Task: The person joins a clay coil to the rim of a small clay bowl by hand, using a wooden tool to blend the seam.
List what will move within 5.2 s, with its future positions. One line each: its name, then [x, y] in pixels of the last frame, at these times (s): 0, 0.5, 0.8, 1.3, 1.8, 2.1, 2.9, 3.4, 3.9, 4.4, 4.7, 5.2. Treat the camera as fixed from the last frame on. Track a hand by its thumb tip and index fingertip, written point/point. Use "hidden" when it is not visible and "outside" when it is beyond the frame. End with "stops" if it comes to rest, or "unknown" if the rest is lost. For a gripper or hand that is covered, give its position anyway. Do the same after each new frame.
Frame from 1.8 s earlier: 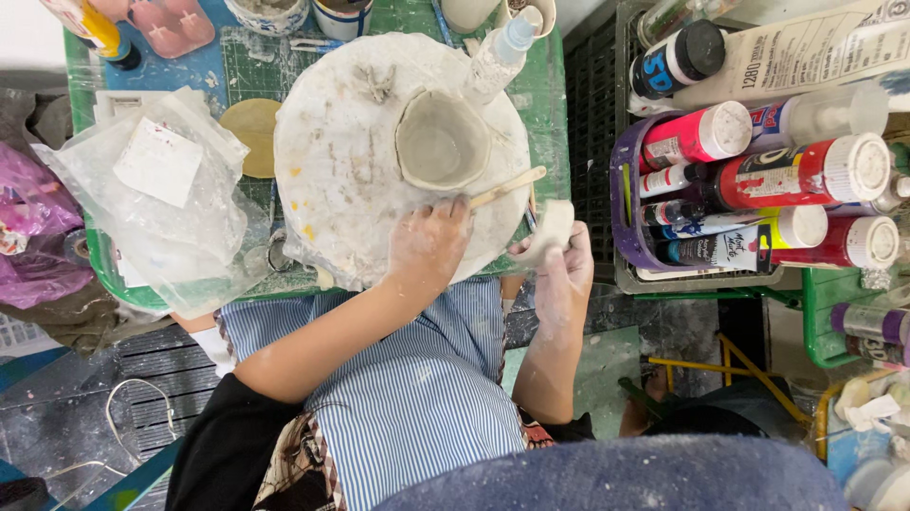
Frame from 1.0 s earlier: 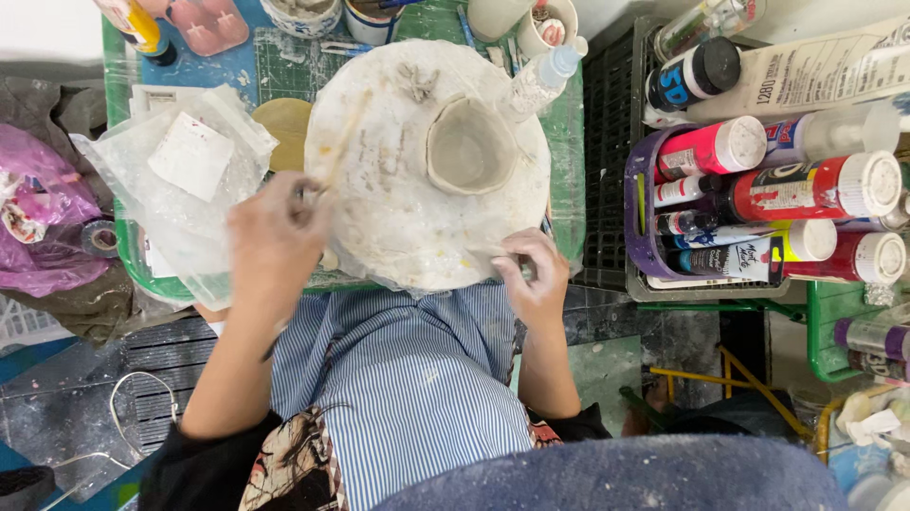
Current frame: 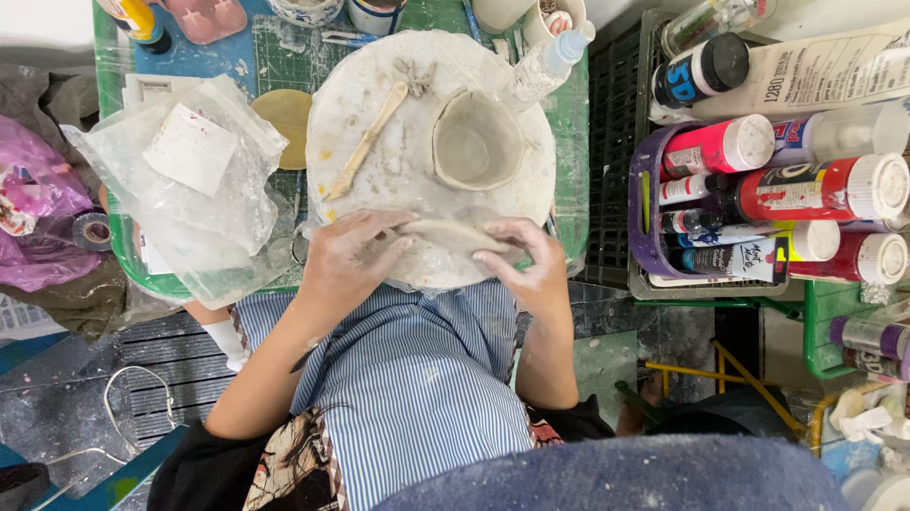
flat clay strip: [455, 233] [462, 213] [464, 208] [469, 269] [448, 231] [466, 229] [477, 201] [483, 199] stops
left hand: [409, 243]/[409, 213] [423, 215]/[418, 183] [419, 212]/[417, 177] [451, 283]/[450, 228] [446, 254]/[438, 207] [422, 233]/[414, 200] [428, 200]/[421, 174] [428, 199]/[422, 176] [426, 195]/[421, 177] [425, 191]/[414, 158] [418, 194]/[445, 161] [421, 196]/[442, 162]
right hand: [475, 256]/[488, 229] [484, 240]/[501, 231] [487, 234]/[502, 225] [467, 280]/[500, 251] [470, 262]/[483, 236] [488, 250]/[499, 233] [497, 216]/[510, 203] [505, 206]/[517, 194] [501, 210]/[515, 199] [505, 200]/[516, 186] [505, 199]/[527, 182] [507, 195]/[544, 171]

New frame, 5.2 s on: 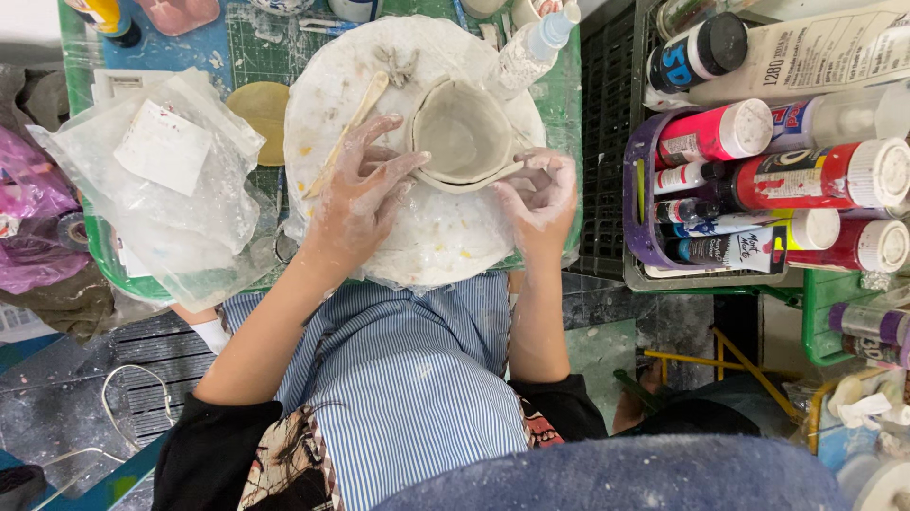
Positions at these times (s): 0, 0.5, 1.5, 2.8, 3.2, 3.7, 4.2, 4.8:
wooden modeling tool: [350, 131] [350, 131] hidden hidden hidden [369, 175] [462, 263] [547, 245]
flat clay strip: [468, 186] [473, 184] [465, 175] [422, 140] [415, 138] stops
left hand: [405, 189]/[424, 153] [438, 213]/[449, 159] [426, 187]/[443, 149] [427, 194]/[399, 106] [414, 192]/[393, 112] [351, 187]/[357, 148] [441, 292]/[449, 272] [439, 242]/[444, 217]
right hand: [496, 185]/[532, 159] [504, 176]/[526, 155] [488, 189]/[498, 153] [460, 184]/[496, 146] [540, 159]/[565, 135] [409, 241]/[368, 226] [479, 257]/[490, 238] [536, 241]/[527, 224]

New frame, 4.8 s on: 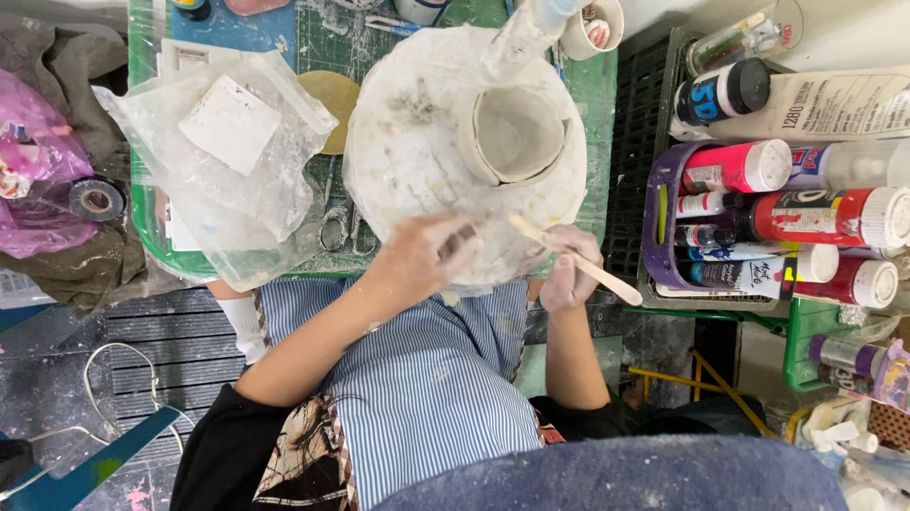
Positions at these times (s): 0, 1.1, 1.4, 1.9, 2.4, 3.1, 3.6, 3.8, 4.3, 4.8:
wooden modeling tool: [574, 258] [512, 257] [509, 256] [509, 257] [520, 278] [500, 257] [498, 255] [498, 254] [501, 253] [506, 250]
left hand: [476, 246]/[481, 222] [473, 215]/[472, 185] [476, 217]/[473, 185] [474, 220]/[474, 185] [475, 219]/[476, 183] [473, 226]/[475, 184] stops
right hand: [564, 254]/[553, 237] [494, 251]/[499, 243] [496, 247]/[497, 240] [491, 248]/[495, 240] [495, 265]/[510, 260] [494, 239]/[486, 233] [486, 248]/[484, 237] [487, 248]/[483, 237] [493, 243]/[485, 233] [496, 240]/[491, 234]

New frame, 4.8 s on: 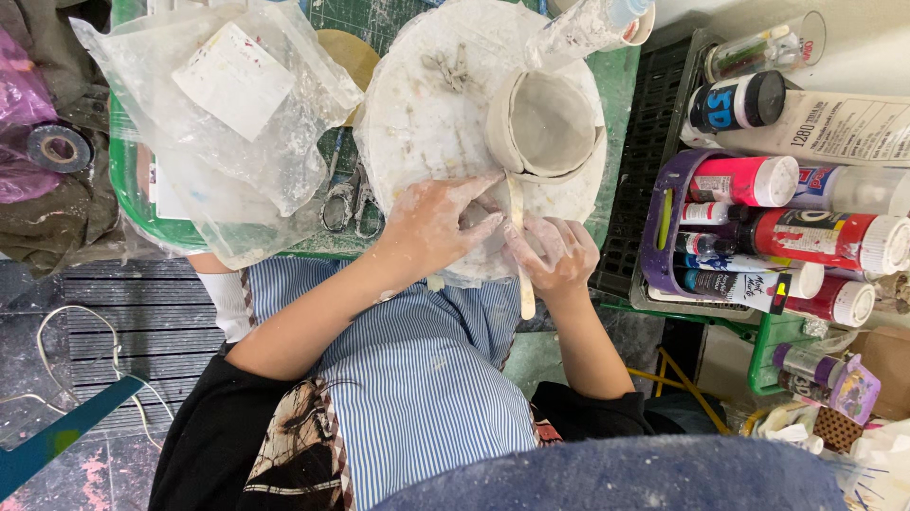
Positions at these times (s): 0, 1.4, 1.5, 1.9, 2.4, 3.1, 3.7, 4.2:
wooden modeling tool: [520, 244] [630, 237] [613, 252] [585, 302] [529, 210] [560, 262] [519, 280] [504, 283]
flat clay strip: [498, 132] [548, 197] [544, 205] [507, 240] [477, 264] [456, 199] [439, 190] [438, 192]
left hand: [495, 220]/[498, 173] [483, 217]/[493, 173] [484, 215]/[494, 171] [484, 221]/[485, 190] [481, 287]/[492, 248] [461, 222]/[438, 168] [422, 190]/[407, 133] [420, 190]/[403, 132]
right hand: [510, 232]/[508, 227] [571, 223]/[603, 228] [560, 235]/[593, 241] [525, 286]/[567, 297] [477, 244]/[508, 225] [550, 249]/[546, 243] [492, 261]/[513, 261] [477, 264]/[494, 262]

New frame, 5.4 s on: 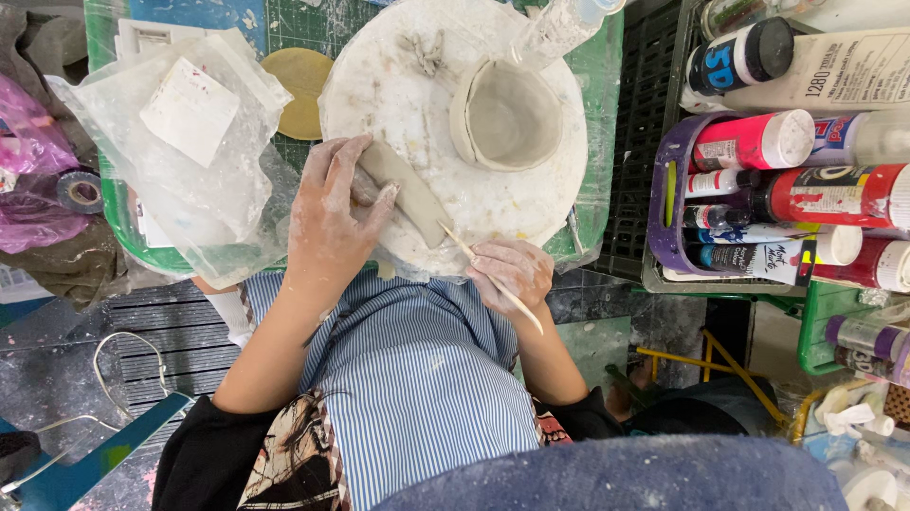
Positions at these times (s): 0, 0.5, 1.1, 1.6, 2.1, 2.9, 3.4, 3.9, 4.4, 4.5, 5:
wooden modeling tool: [491, 278] [481, 283] [488, 267] [517, 265] [480, 252] [505, 252] [466, 230] [471, 227] [469, 229] [467, 230] [506, 239]
left hand: [391, 191]/[365, 138] [390, 190]/[364, 136] [416, 215]/[362, 134] [410, 213]/[366, 132] [406, 215]/[364, 132] [407, 211]/[362, 130] [399, 211]/[368, 145] stops
right hand: [462, 264]/[478, 260] [457, 266]/[473, 265] [462, 254]/[477, 253] [489, 245]/[502, 242] [452, 237]/[471, 235] [479, 237]/[490, 239] [436, 212]/[453, 212] [443, 215]/[457, 211] [442, 217]/[453, 213] [441, 219]/[452, 214] [478, 230]/[485, 229]

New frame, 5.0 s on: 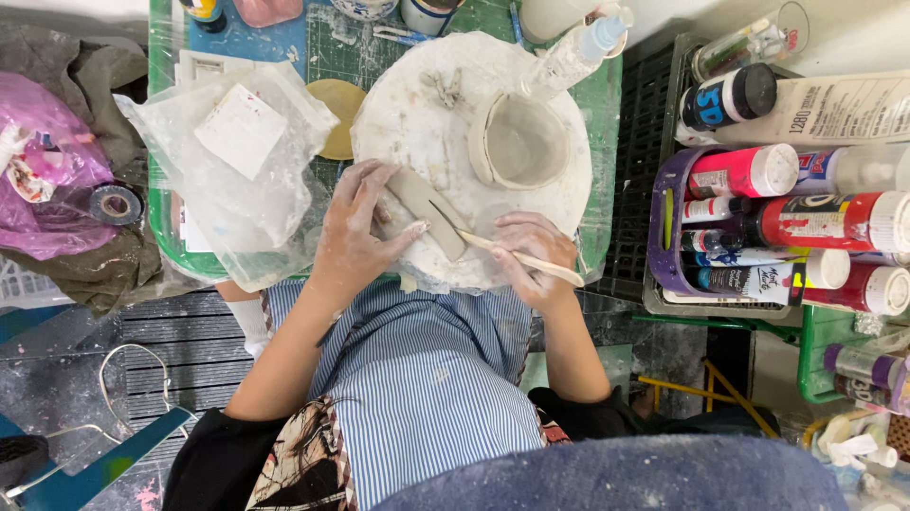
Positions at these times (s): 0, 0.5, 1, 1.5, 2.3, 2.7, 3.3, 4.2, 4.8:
wooden modeling tool: [520, 257] [475, 215] [479, 225] [475, 231] [449, 203] [452, 199] [524, 261] [516, 245] [493, 228]
flat clay strip: [428, 212] [426, 212] [427, 213] [427, 212] [419, 210] [419, 208] [423, 210] [420, 241] [471, 242]
left hand: [419, 228]/[392, 165] [405, 213]/[392, 166] [405, 211]/[392, 166] [409, 213]/[393, 169] [395, 203]/[376, 151] [402, 203]/[385, 158] [413, 214]/[385, 158] [436, 248]/[417, 197] [454, 247]/[461, 209]
right hand: [495, 248]/[502, 248] [448, 208]/[459, 198] [455, 218]/[463, 211] [454, 227]/[463, 221] [429, 200]/[436, 185] [433, 198]/[437, 185] [502, 247]/[505, 246] [509, 247]/[513, 235] [476, 263]/[483, 248]

